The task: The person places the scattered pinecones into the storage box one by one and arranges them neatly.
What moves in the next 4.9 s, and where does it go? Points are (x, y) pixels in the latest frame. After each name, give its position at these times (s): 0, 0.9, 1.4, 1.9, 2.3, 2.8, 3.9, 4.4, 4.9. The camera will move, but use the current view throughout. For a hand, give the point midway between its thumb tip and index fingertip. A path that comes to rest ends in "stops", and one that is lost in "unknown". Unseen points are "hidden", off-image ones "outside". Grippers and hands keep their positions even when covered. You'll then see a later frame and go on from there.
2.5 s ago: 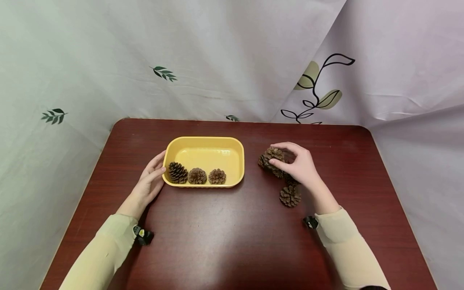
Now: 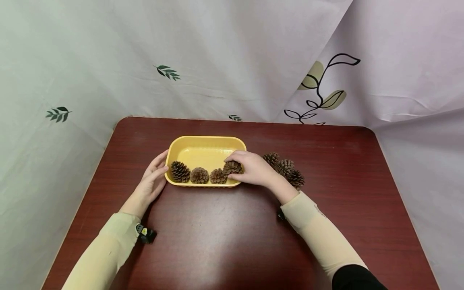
oval brown pinecone: (271, 160) (271, 160) (271, 160) (271, 160) (271, 160) (271, 160) (271, 160) (268, 155) (262, 146)
right hand: (221, 170) (224, 172) (225, 171) (242, 160) (261, 153) (269, 155) (265, 157) (264, 152) (256, 143)

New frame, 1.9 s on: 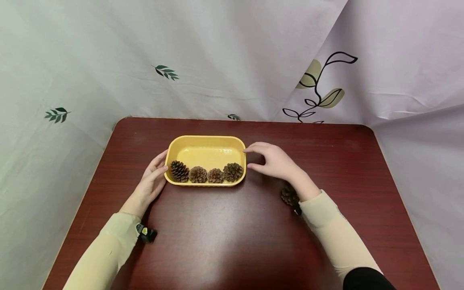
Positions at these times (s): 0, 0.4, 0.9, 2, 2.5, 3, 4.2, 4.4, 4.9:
oval brown pinecone: (270, 158) (270, 158) (270, 158) (269, 158) (267, 154) (260, 144) (205, 148) (199, 148) (188, 151)
right hand: (241, 159) (260, 152) (268, 154) (264, 156) (263, 151) (255, 142) (198, 145) (191, 146) (178, 150)

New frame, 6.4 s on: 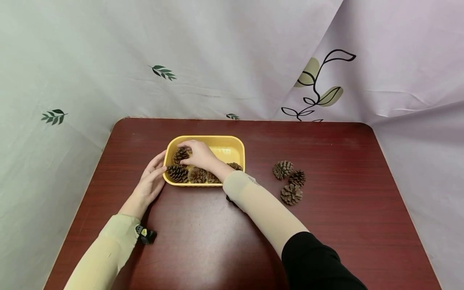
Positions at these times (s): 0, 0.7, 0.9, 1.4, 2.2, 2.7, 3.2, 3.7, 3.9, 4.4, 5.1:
dark grey-tipped pinecone: (283, 170) (283, 170) (283, 170) (283, 170) (283, 170) (283, 170) (283, 170) (283, 170) (281, 170) (282, 169) (280, 160)
right hand: (170, 154) (174, 150) (178, 149) (197, 150) (239, 147) (266, 149) (283, 162) (282, 167) (281, 168) (280, 168) (277, 158)

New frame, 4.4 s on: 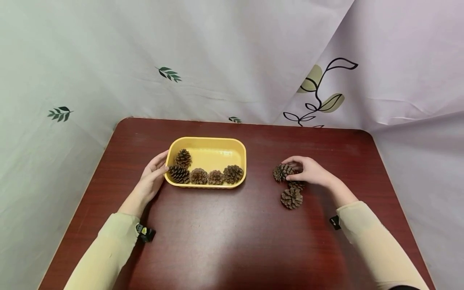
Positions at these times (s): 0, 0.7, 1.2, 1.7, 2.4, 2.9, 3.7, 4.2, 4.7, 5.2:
dark grey-tipped pinecone: (283, 172) (282, 163) (271, 152) (248, 145) (218, 149) (205, 151) (200, 156) stops
right hand: (280, 171) (278, 161) (265, 150) (243, 143) (212, 147) (197, 150) (188, 156) (188, 156) (189, 154) (195, 151)

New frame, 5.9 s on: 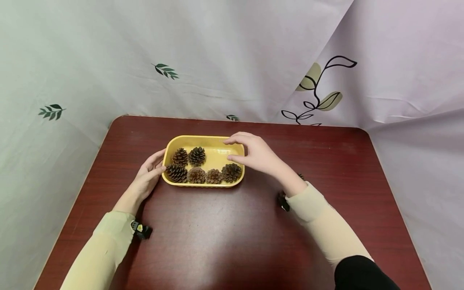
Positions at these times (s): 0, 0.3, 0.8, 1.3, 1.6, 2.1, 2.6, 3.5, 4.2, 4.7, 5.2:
small brown pinecone: (296, 181) (296, 181) (296, 181) (296, 181) (296, 181) (296, 181) (297, 181) (291, 169) (266, 155) (245, 152) (229, 151)
right hand: (220, 150) (237, 154) (262, 161) (286, 171) (295, 177) (296, 176) (295, 178) (288, 166) (262, 153) (239, 151) (223, 150)

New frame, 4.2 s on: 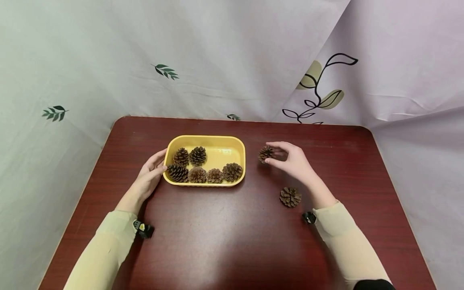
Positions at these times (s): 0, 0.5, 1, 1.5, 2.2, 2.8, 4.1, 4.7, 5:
small brown pinecone: (267, 154) (245, 151) (229, 150) (218, 153) (216, 157) (213, 159) stops
right hand: (262, 152) (239, 151) (223, 149) (210, 151) (206, 156) (204, 160) (229, 158) (256, 168) (271, 176)

